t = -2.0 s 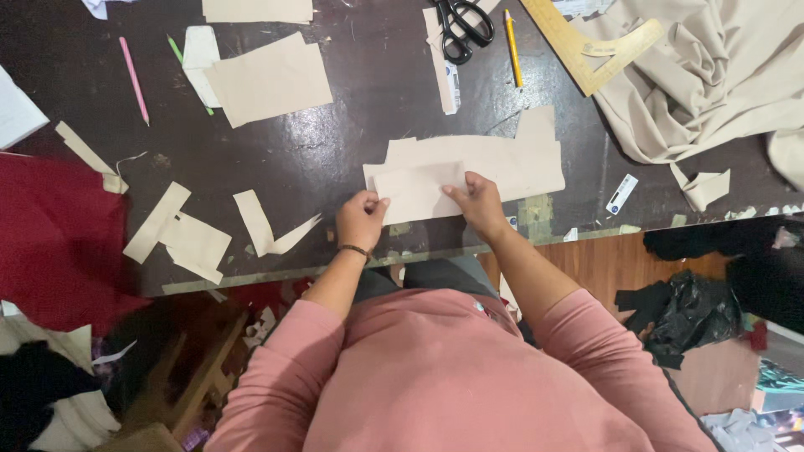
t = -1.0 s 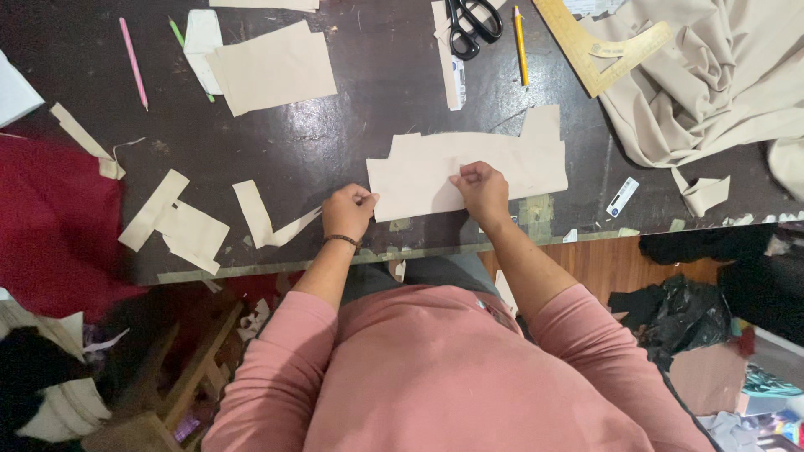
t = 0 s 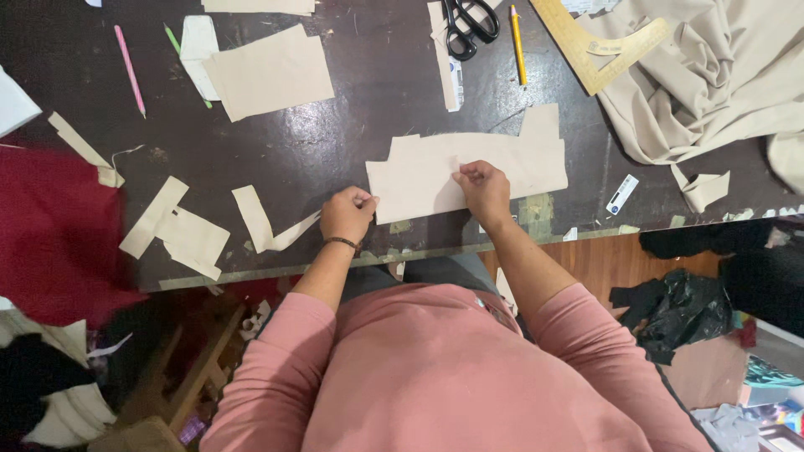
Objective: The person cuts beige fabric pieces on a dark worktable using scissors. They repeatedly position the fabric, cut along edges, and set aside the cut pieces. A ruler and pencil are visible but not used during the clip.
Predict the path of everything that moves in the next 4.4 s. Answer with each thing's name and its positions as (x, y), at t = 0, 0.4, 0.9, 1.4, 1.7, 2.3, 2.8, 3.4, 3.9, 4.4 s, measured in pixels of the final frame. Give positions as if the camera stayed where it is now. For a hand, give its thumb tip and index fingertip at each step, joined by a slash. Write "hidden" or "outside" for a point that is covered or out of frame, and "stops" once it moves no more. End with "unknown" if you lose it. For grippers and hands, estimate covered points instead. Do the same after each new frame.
black tailor scissors: (461, 18) (461, 18) (461, 18) (461, 18) (461, 18) (463, 32) (497, 281) (479, 253) (480, 240) (478, 226)
left hand: (373, 201)/(369, 201) (373, 203)/(370, 203) (374, 203)/(371, 202) (373, 204)/(369, 203) (374, 198)/(366, 201) (423, 190)/(445, 164) (439, 204)/(449, 163) stops
right hand: (458, 177)/(462, 172) (456, 176)/(461, 171) (455, 180)/(460, 174) (459, 177)/(462, 172) (467, 80)/(470, 70) (472, 56)/(477, 50) (484, 304)/(491, 311) (457, 276)/(473, 286) (459, 257)/(476, 274) (459, 251)/(474, 268)

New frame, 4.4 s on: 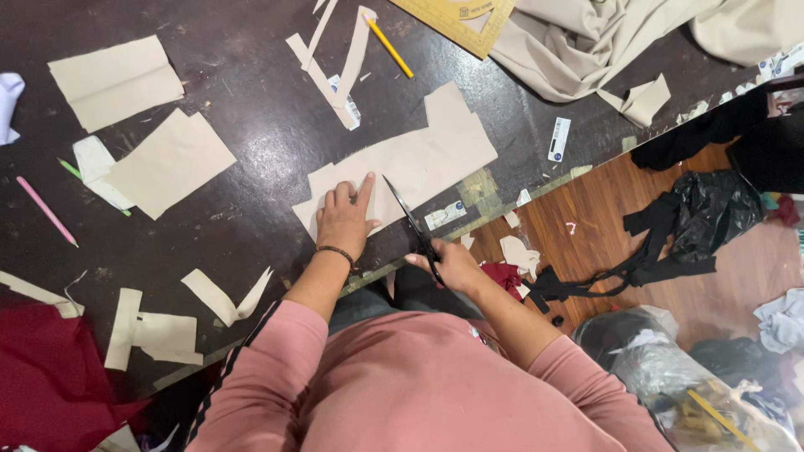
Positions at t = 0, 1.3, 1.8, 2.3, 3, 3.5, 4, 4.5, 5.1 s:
black tailor scissors: (416, 230) (422, 179) (374, 202) (365, 204) (363, 203) (409, 201) (416, 249) (402, 339) (392, 364)
small beige fabric rectangle: (350, 211) (323, 217) (319, 209) (326, 206) (316, 193) (273, 104) stops
folded squarish beige fabric piece: hidden (325, 201) (305, 208) (305, 208) (305, 208) (322, 214) (311, 239) (318, 239) (318, 239)
left hand: (378, 223)/(370, 177) (342, 235)/(360, 200) (287, 229)/(279, 225) (303, 223)/(291, 228) (290, 200)/(286, 198) (321, 192)/(324, 196) (316, 259)/(305, 241) (351, 255)/(343, 222) (352, 255)/(343, 222)
right hand: (408, 259)/(431, 269) (416, 203)/(444, 214) (384, 229)/(406, 219) (382, 228)/(404, 219) (385, 231)/(407, 223) (422, 228)/(446, 227) (425, 273)/(440, 276) (424, 340)/(416, 344) (407, 324)/(391, 339)

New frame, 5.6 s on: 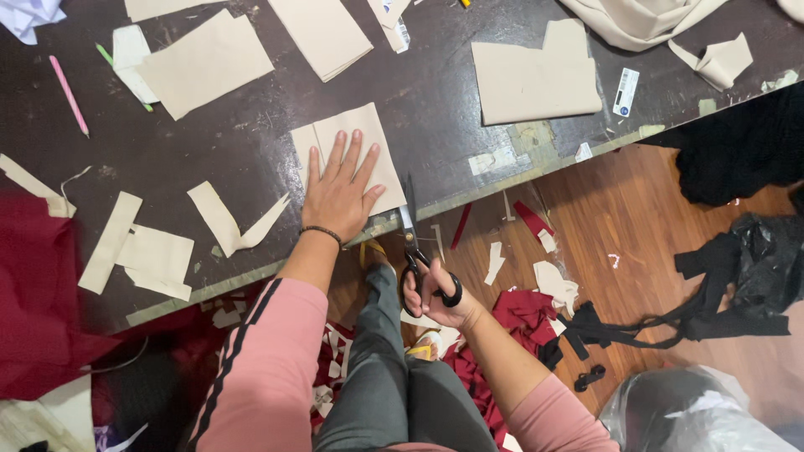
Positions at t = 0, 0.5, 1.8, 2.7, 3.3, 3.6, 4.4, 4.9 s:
black tailor scissors: (417, 254) (412, 234) (421, 109) (439, 71) stops
small beige fabric rectangle: (320, 31) (320, 31) (320, 31) (315, 30) (322, 39) (322, 35) (321, 16) (342, 137)
folded squarish beige fabric piece: (348, 163) (348, 163) (351, 165) (362, 135) stops
left hand: (385, 186)/(377, 148) (386, 185)/(377, 146) (386, 196)/(382, 154) (340, 174)/(344, 159) (316, 91)/(323, 84) (321, 77)/(314, 80) (320, 36)/(318, 42) (333, 165)/(331, 165)
right hand: (434, 256)/(409, 286) (425, 236)/(409, 265) (404, 154)/(428, 171) (326, 84)/(325, 73) (332, 75)/(330, 73) (335, 66)/(330, 67) outside/(355, 4) (355, 125)/(365, 120)

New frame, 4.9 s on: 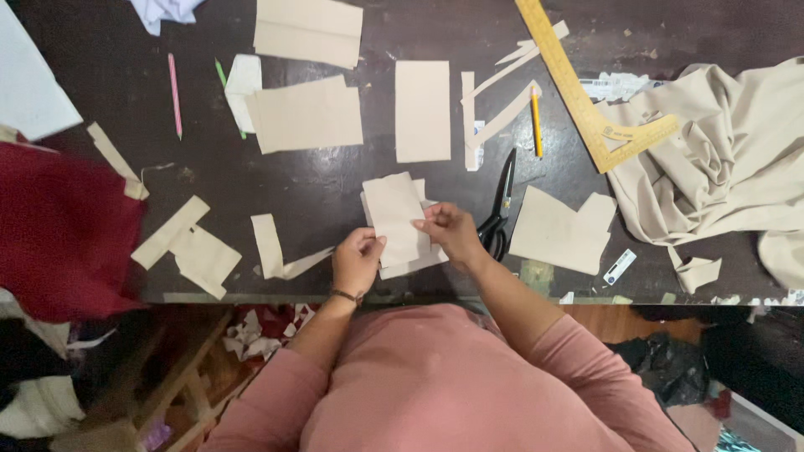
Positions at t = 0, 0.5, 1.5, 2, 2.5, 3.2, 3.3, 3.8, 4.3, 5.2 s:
black tailor scissors: (500, 211) (500, 211) (500, 211) (500, 211) (500, 211) (496, 222) (493, 243) (465, 341) (456, 317) (448, 292)
left hand: (381, 239)/(378, 234) (382, 252)/(377, 249) (383, 258)/(378, 257) (382, 260)/(378, 259) (383, 262)/(379, 260) (396, 263)/(406, 220) (396, 263)/(408, 220) (400, 268)/(410, 216) (400, 270)/(411, 216) (401, 271)/(410, 208)
right hand: (413, 223)/(422, 215) (416, 234)/(423, 225) (421, 233)/(425, 229) (422, 233)/(426, 228) (424, 236)/(426, 231) (483, 247)/(502, 247) (493, 274)/(497, 261) (442, 355)/(454, 348) (432, 335)/(449, 337) (427, 309)/(445, 315)

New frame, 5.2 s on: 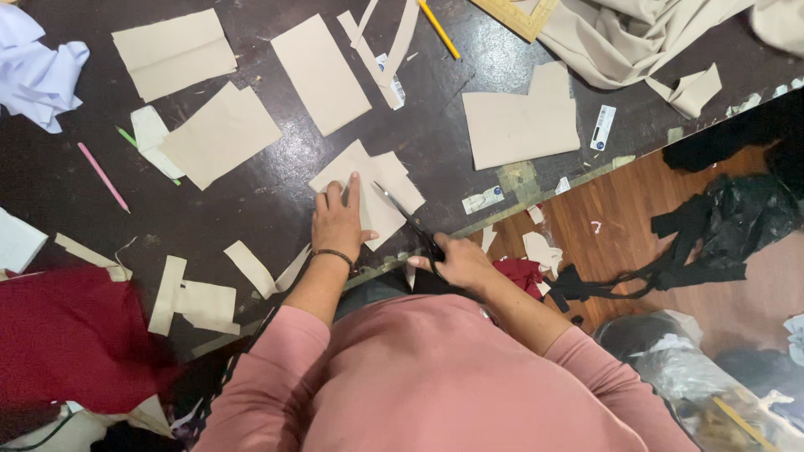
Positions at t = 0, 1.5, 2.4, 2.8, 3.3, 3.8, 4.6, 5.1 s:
black tailor scissors: (418, 234) (398, 207) (390, 149) (533, 256) (495, 219) (481, 227) (467, 168) (466, 102)
small beige fabric rectangle: (359, 193) (359, 193) (366, 201) (369, 199) (358, 186) (364, 209) (366, 191) (346, 103)
folded squarish beige fabric piece: (378, 188) (378, 188) (367, 201) (371, 199) (358, 187) (364, 209) (365, 192) (344, 101)
left hand: (376, 237)/(353, 175) (375, 236)/(350, 173) (341, 188)/(325, 164) (338, 183)/(333, 178) (340, 164)/(335, 151) (362, 178)/(372, 166) (354, 194)/(332, 176) (328, 103)/(315, 101)
right hand: (412, 260)/(439, 258) (391, 230)/(417, 230) (412, 186)/(419, 171) (528, 282)/(550, 281) (486, 242)/(509, 236) (471, 254)/(493, 241) (457, 193)/(487, 191) (458, 131)/(484, 134)

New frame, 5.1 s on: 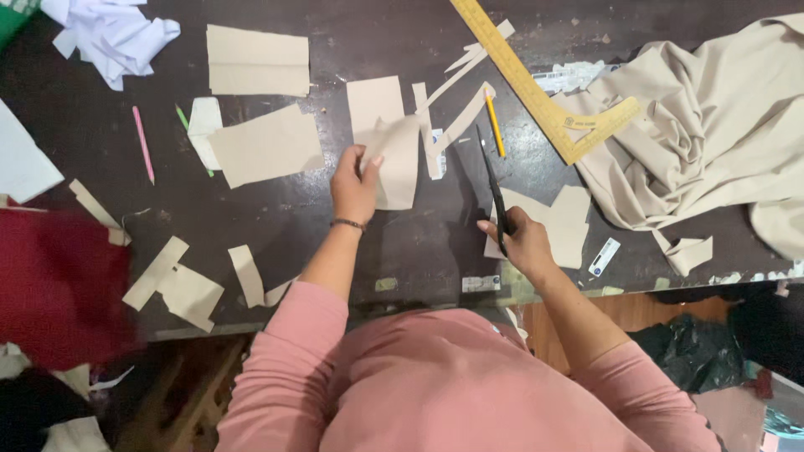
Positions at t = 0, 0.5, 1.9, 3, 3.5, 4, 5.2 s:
black tailor scissors: (498, 198) (455, 109) (459, 120) stops
small beige fabric rectangle: (393, 163) (373, 132) (377, 130) (416, 157) (457, 263) (449, 247) (449, 245)
notched beige fabric piece: (553, 226) (553, 226) (458, 234) (462, 226) stops
folded squarish beige fabric piece: (393, 163) (374, 130) stops
left hand: (378, 160)/(367, 152) (356, 115)/(344, 105) (353, 105)/(355, 104) (405, 160)/(413, 144) (420, 267)/(414, 258) (413, 248)/(407, 244) (411, 250)/(407, 248)
right hand: (483, 223)/(504, 232) (449, 150)/(470, 139) (431, 260)/(428, 241) (426, 243)/(445, 208) (475, 260)/(480, 256) (481, 247)/(483, 245) (489, 242)/(492, 239)

